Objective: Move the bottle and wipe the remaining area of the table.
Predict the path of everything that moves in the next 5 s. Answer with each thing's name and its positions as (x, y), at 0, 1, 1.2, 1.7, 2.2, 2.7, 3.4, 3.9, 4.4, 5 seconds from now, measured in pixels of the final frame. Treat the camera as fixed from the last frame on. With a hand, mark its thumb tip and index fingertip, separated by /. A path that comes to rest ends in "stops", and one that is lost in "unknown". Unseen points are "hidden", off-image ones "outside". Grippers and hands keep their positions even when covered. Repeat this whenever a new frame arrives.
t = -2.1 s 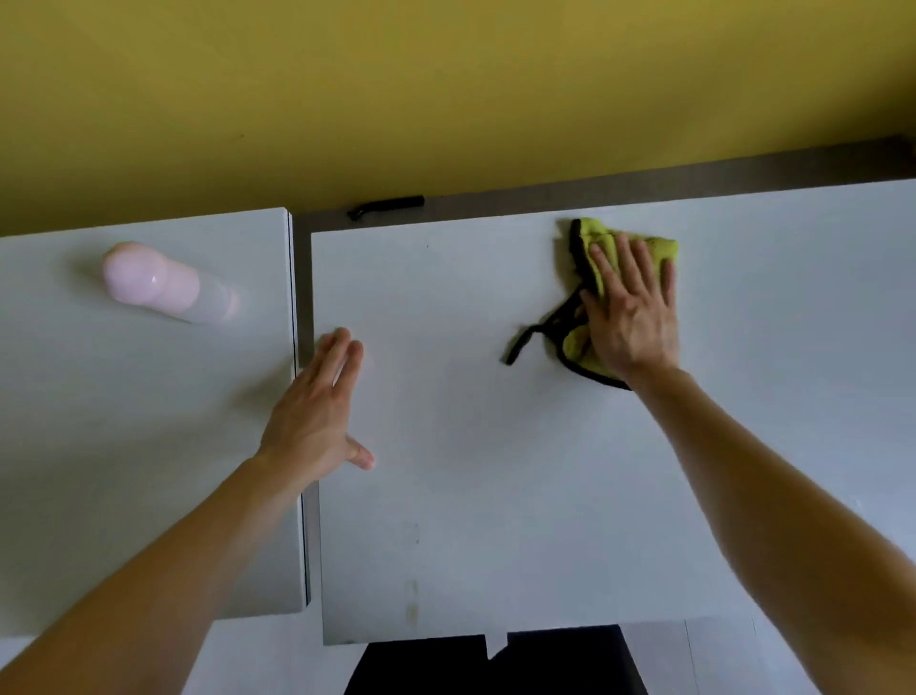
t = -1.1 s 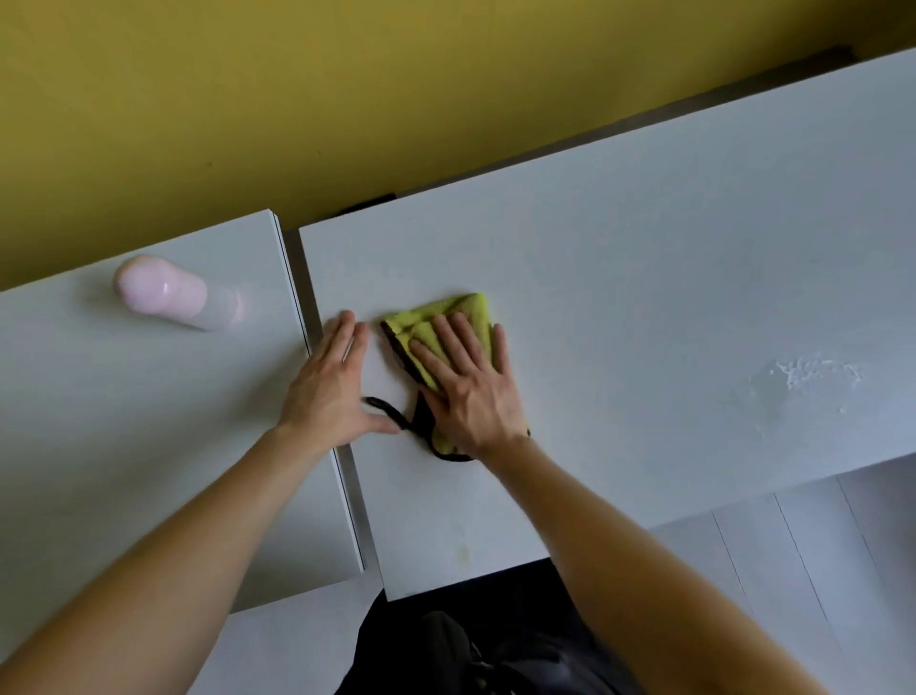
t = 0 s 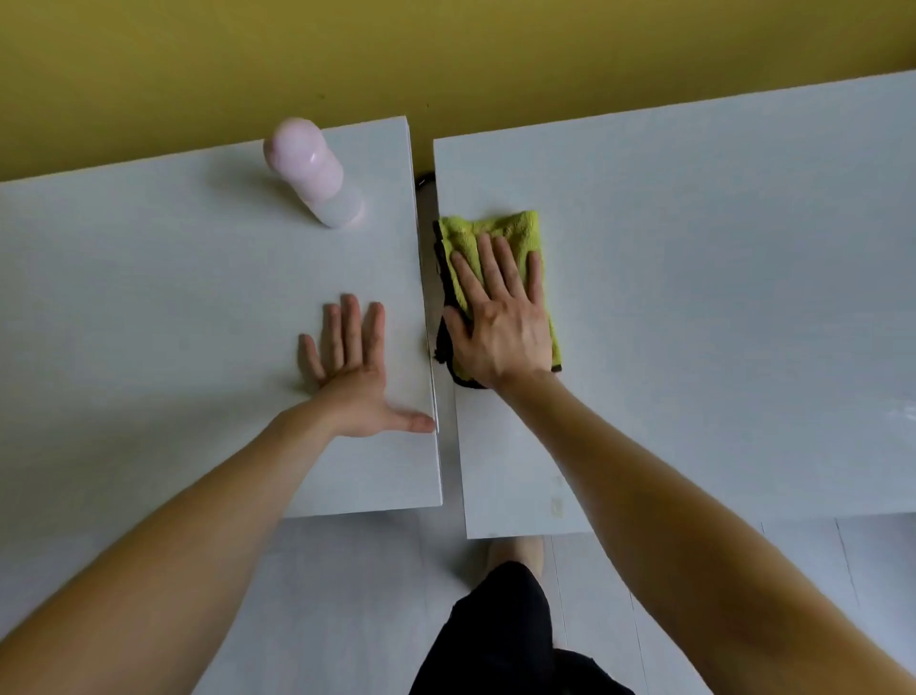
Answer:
yellow-green cleaning cloth with black trim: (495, 295) (498, 436) (512, 451) (686, 453) (789, 445) (793, 405) (785, 315) (783, 190) (825, 133) outside
left hand: (443, 427)/(372, 306) (443, 425)/(374, 300) (441, 422)/(373, 300) (552, 465)/(539, 339) (707, 402)/(701, 254) (706, 352)/(701, 209) (711, 346)/(693, 199) (711, 338)/(660, 188) (711, 335)/(655, 188) (708, 341)/(650, 192)
right hand: (449, 305)/(465, 254) (454, 441)/(469, 384) (478, 458)/(483, 401) (634, 444)/(671, 392) (751, 449)/(795, 397) (734, 407)/(755, 347) (732, 337)/(725, 274) (735, 194)/(740, 139) (782, 128)/(809, 76) outside

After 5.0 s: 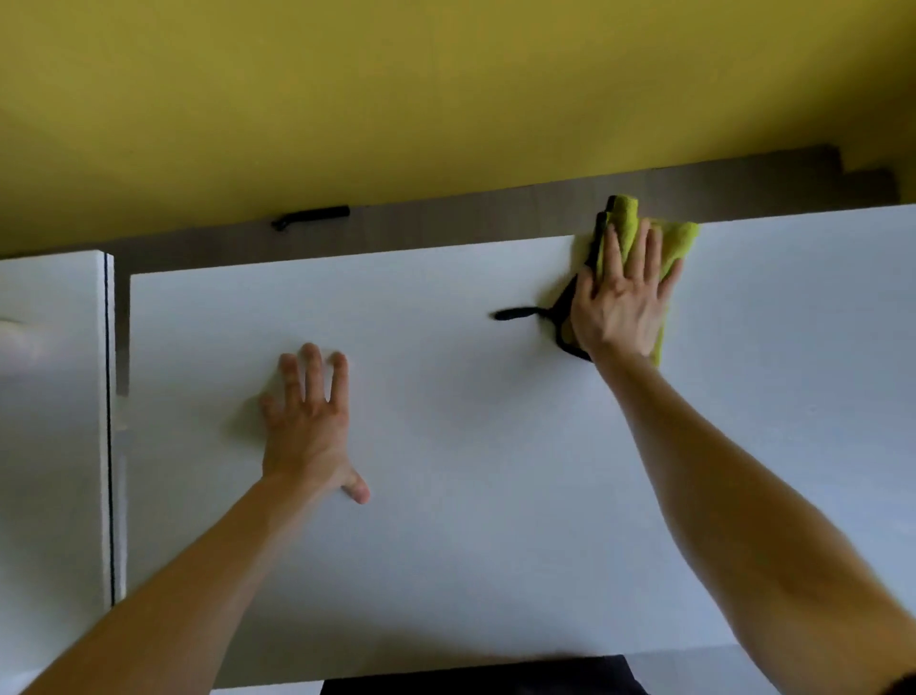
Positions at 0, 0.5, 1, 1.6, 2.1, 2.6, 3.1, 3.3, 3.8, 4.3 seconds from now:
yellow-green cleaning cloth with black trim: (627, 279) (666, 278) (596, 350) (625, 341) (588, 432) (545, 511) (553, 586) (707, 565) (615, 581) (687, 538)
left hand: (381, 493)/(332, 346) (441, 488)/(409, 337) (484, 487)/(436, 340) (484, 492)/(445, 340) (481, 494)/(452, 337) (466, 540)/(458, 494) (495, 633)/(472, 519) (496, 629)/(484, 519) (495, 629)/(477, 518) (606, 515)/(593, 390)
right hand: (588, 269)/(618, 228) (643, 280)/(642, 229) (558, 352)/(541, 305) (586, 339)/(581, 284) (556, 436)/(540, 386) (513, 529)/(498, 478) (507, 607)/(502, 545) (673, 568)/(684, 507) (586, 601)/(572, 551) (645, 561)/(636, 504)

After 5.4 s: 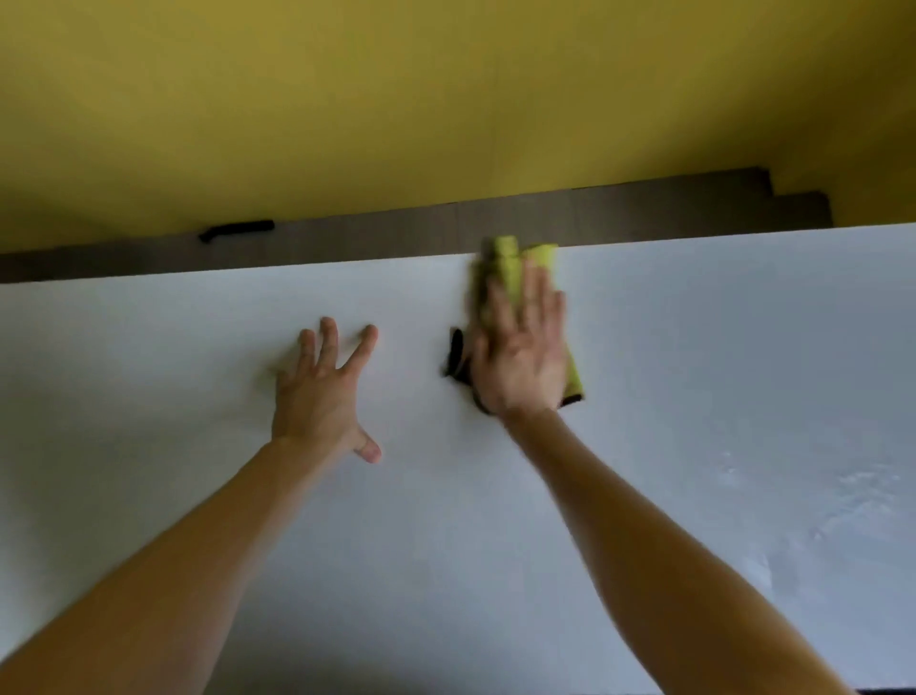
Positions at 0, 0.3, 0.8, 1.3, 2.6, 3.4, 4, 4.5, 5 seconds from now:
yellow-green cleaning cloth with black trim: (521, 321) (561, 312) (447, 303) (440, 338) (719, 323) (795, 305) (759, 361) (774, 500) (810, 587)
left hand: (389, 453)/(369, 314) (394, 450)/(372, 313) (392, 453)/(373, 314) (392, 452)/(373, 312) (566, 397)/(561, 361) (565, 397)/(560, 360) (565, 396)/(561, 359) (577, 408)/(571, 377) (598, 429)/(599, 397)
right hand: (477, 320)/(498, 269) (530, 314)/(532, 263) (420, 314)/(412, 265) (410, 349)/(400, 305) (684, 324)/(672, 267) (758, 272)/(783, 239) (736, 326)/(764, 312) (755, 465)/(782, 450) (803, 549)/(837, 533)

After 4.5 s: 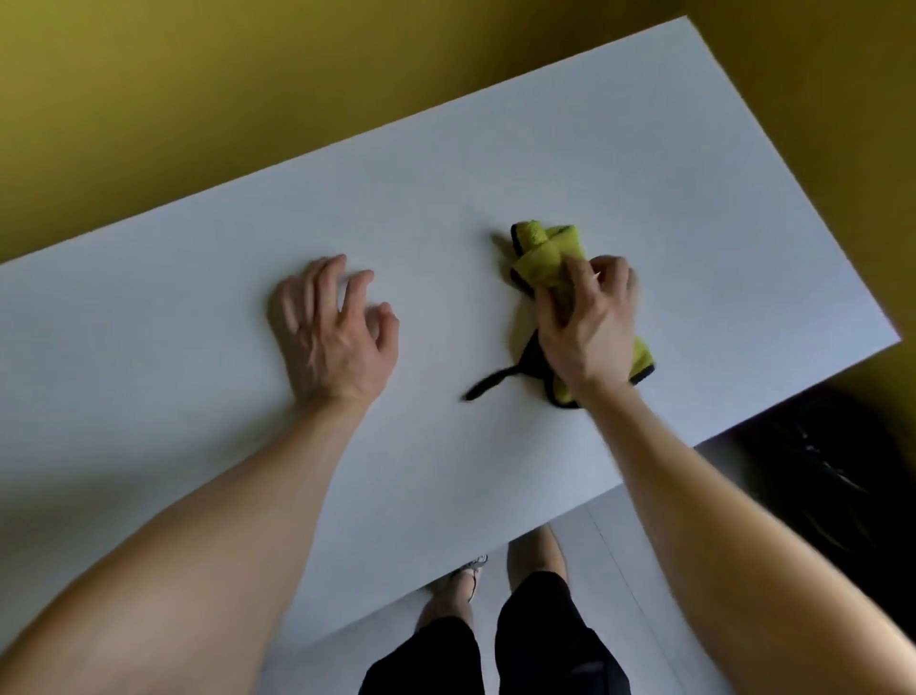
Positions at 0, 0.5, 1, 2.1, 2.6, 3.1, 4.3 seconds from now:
yellow-green cleaning cloth with black trim: (575, 315) (631, 379) (690, 342) (652, 206) (603, 208) (532, 155) (435, 154)
left hand: (372, 301)/(357, 274) (399, 313)/(390, 283) (404, 313)/(392, 282) (461, 235)/(441, 197) (461, 229)/(438, 196) (462, 230)/(437, 195) (461, 232)/(429, 208)
right hand: (546, 290)/(566, 268) (612, 348)/(634, 322) (674, 304)/(695, 283) (617, 187)/(618, 154) (566, 206)/(554, 172) (501, 143)/(493, 107) (398, 144)/(394, 114)

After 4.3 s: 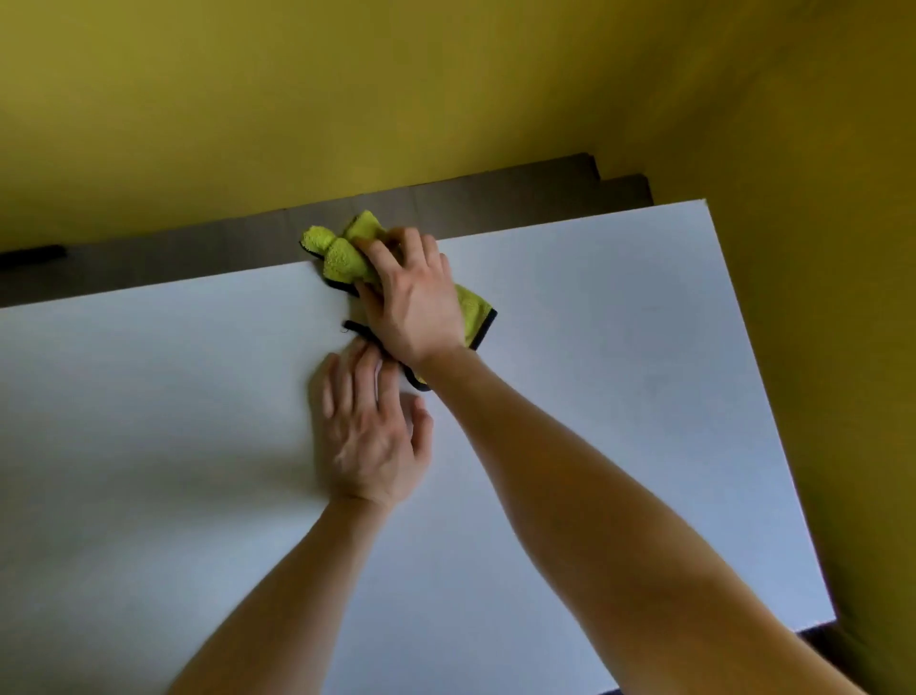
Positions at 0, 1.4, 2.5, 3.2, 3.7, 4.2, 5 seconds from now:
yellow-green cleaning cloth with black trim: (401, 294) (712, 348) (726, 447) (774, 505) (785, 582) (634, 515) (648, 370)
left hand: (406, 390)/(379, 354) (576, 389)/(566, 349) (576, 389)/(567, 349) (581, 392)/(571, 352) (554, 443)/(558, 383) (393, 607)/(377, 527) (409, 675)/(345, 521)
right hand: (360, 279)/(365, 243) (694, 341)/(690, 306) (700, 445)/(696, 409) (752, 480)/(768, 452) (776, 558)/(806, 530) (606, 502)/(619, 457) (621, 358)/(637, 320)

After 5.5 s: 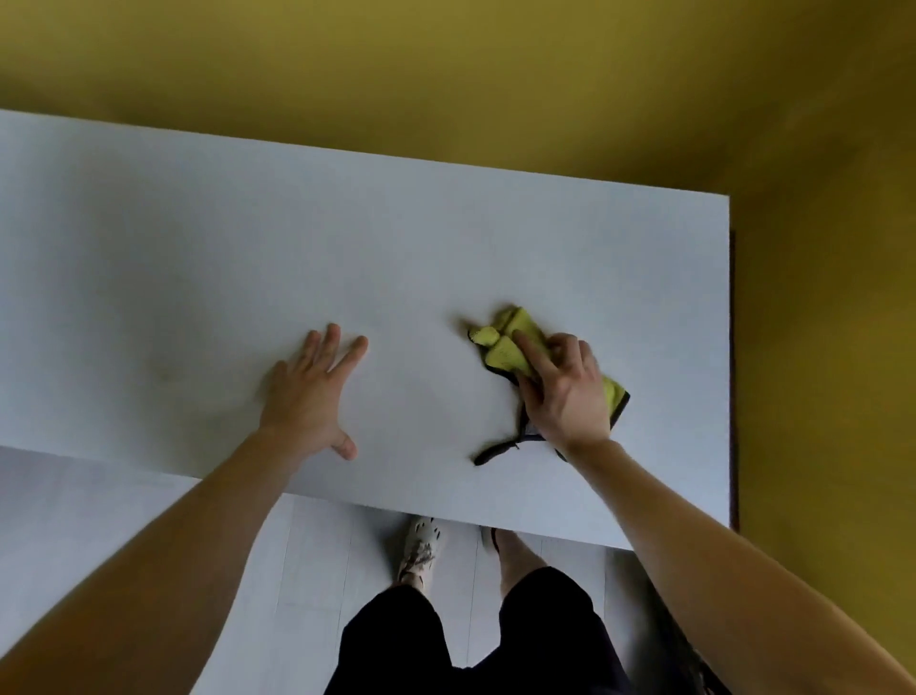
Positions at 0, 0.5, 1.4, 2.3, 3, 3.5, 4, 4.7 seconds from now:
yellow-green cleaning cloth with black trim: (548, 375) (558, 492) (624, 476) (759, 432) (773, 334) (769, 277) (759, 246) (766, 265)
left hand: (361, 459)/(360, 327) (348, 531)/(362, 395) (397, 469)/(434, 388) (663, 357)/(710, 231) (646, 363)/(677, 251) (641, 361)/(672, 251) stops
right hand: (523, 369)/(526, 333) (499, 508)/(561, 443) (571, 518)/(621, 430) (746, 422)/(770, 394) (765, 301)/(793, 308) (763, 244)/(781, 261) (750, 215)/(782, 218) (758, 231)/(778, 243)

